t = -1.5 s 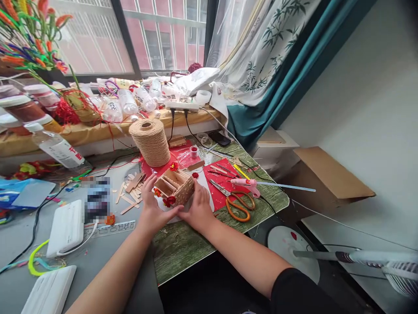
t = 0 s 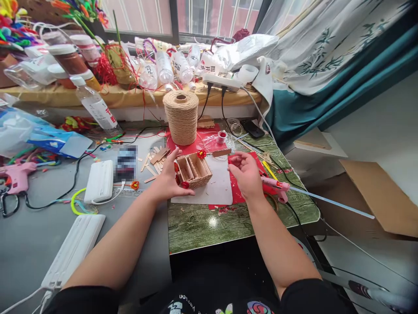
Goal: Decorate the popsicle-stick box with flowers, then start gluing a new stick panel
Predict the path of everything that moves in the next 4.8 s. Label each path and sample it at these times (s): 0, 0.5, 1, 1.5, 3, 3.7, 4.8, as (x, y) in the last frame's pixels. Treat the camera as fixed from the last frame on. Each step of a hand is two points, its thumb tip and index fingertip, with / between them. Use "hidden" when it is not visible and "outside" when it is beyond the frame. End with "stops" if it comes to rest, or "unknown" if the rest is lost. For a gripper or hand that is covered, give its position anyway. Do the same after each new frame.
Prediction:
twine-wrapped popsicle-stick box with flowers: (193, 170) (191, 172) (190, 169) (178, 159) (191, 162) (210, 163) (221, 169)
dark red pipe-cleaner flower: (237, 162) (218, 185) (215, 180) (219, 186) (217, 178) hidden hidden
left hand: (192, 196)/(180, 150) (175, 192)/(173, 153) (184, 189)/(175, 151) (158, 162)/(171, 151) (180, 170)/(173, 151) (179, 169)/(183, 154) (173, 163)/(172, 181)
right hand: (231, 166)/(236, 154) (220, 182)/(219, 177) (214, 183)/(215, 175) (221, 177)/(217, 173) (207, 180)/(214, 163) (225, 171)/(220, 169) (228, 170)/(217, 166)

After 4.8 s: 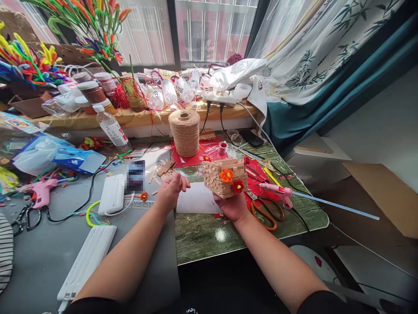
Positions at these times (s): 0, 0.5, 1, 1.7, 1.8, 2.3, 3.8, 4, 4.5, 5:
twine-wrapped popsicle-stick box with flowers: (224, 177) (224, 176) (212, 180) (209, 183) (207, 182) (194, 173) (198, 173) stops
dark red pipe-cleaner flower: hidden hidden hidden hidden hidden (221, 189) hidden (211, 190) (205, 201) (206, 199)
left hand: (180, 173)/(179, 190) (193, 182)/(196, 177) (205, 198)/(190, 168) (199, 196)/(190, 177) (196, 194)/(189, 177) (188, 186)/(190, 170) (200, 189)/(206, 182) (199, 187)/(202, 181) (199, 190)/(203, 182) (198, 191)/(203, 181)
right hand: (231, 177)/(220, 174) (229, 178)/(223, 178) (221, 180)/(210, 185) (221, 180)/(209, 178) (222, 180)/(211, 178) (218, 195)/(219, 186) (204, 186)/(211, 190) (203, 192)/(211, 194) (206, 191)/(207, 192) (205, 204)/(205, 204)

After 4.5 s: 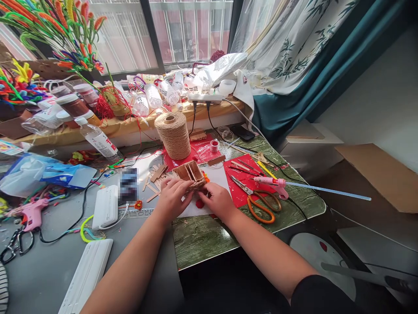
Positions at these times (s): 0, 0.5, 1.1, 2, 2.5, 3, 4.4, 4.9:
dark red pipe-cleaner flower: (199, 203) (200, 201) (201, 198) (200, 189) (195, 186) hidden (179, 183) (178, 182)
left hand: (191, 193)/(194, 184) (190, 194)/(194, 183) (189, 192)/(194, 184) (198, 194)/(193, 183) (192, 189)/(186, 183) (183, 186)/(177, 180) (176, 184)/(180, 174) (177, 184)/(180, 173)
right hand: (199, 193)/(200, 194) (200, 206)/(200, 206) (204, 202)/(201, 199) (203, 191)/(201, 191) (213, 188)/(209, 186) (202, 188)/(202, 179) (192, 199)/(199, 182) (192, 200)/(197, 186)

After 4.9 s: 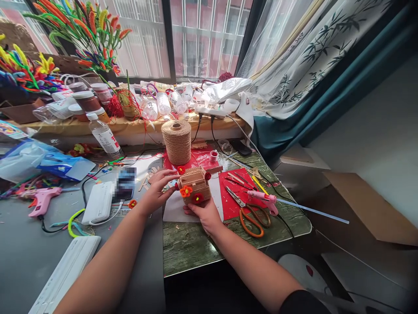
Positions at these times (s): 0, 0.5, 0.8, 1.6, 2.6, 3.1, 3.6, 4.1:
dark red pipe-cleaner flower: (177, 186) (178, 187) (175, 187) (182, 190) (181, 187) (179, 186) (172, 178) (172, 178)
left hand: (177, 188)/(181, 177) (177, 189)/(181, 177) (175, 188)/(179, 177) (180, 192)/(184, 181) (180, 188)/(179, 184) (179, 188)/(177, 183) (172, 179)/(171, 176) (171, 179)/(170, 176)
right hand: (189, 204)/(194, 192) (189, 205)/(193, 193) (202, 198)/(194, 191) (207, 191)/(198, 188) (207, 192)/(201, 188) (206, 192)/(200, 189) (204, 191)/(197, 192) (213, 209)/(213, 203)

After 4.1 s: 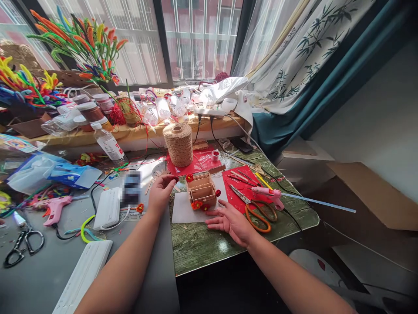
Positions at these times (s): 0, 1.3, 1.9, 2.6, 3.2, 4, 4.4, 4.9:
twine-wrapped popsicle-stick box with flowers: (202, 191) (204, 188) (203, 188) (203, 187) (197, 186) (193, 182) stops
dark red pipe-cleaner flower: (176, 180) hidden hidden hidden (207, 204) (207, 204) (213, 202) (213, 199)
left hand: (175, 180)/(174, 177) (199, 200)/(195, 184) (183, 186)/(175, 173) (199, 203)/(203, 195) (190, 190)/(192, 189) (175, 182)/(174, 181) (178, 183)/(173, 172) (188, 200)/(178, 170)
right hand: (218, 207)/(218, 201) (216, 198)/(216, 200) (216, 199)/(216, 202) (215, 199)/(215, 201) (210, 207)/(211, 208) (211, 206)/(212, 208) (217, 204)/(217, 204) (216, 201)/(217, 202)

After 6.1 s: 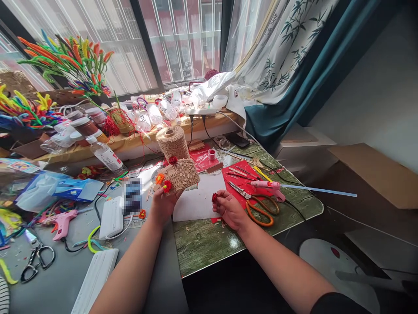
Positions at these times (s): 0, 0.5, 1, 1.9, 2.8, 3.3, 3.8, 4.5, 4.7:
twine-wrapped popsicle-stick box with flowers: (179, 175) (170, 174) (168, 183) (173, 190) (197, 189) (198, 188) (199, 185) (175, 178) (176, 180)
dark red pipe-cleaner flower: (215, 198) (212, 202) (200, 197) (196, 191) hidden hidden hidden (187, 177) (181, 185)
left hand: (165, 186)/(172, 175) (155, 185)/(172, 173) (154, 188)/(177, 178) (161, 183)/(178, 178) (180, 193)/(185, 184) (183, 204)/(189, 185) (185, 204)/(184, 180) (165, 186)/(173, 174) (159, 184)/(172, 174)
right hand: (217, 198)/(218, 196) (213, 203)/(210, 192) (202, 196)/(200, 193) (198, 189)/(199, 188) (214, 190)/(215, 190) (217, 187)/(218, 185) (214, 186)/(215, 186) (191, 191)/(190, 176) (187, 201)/(181, 184)

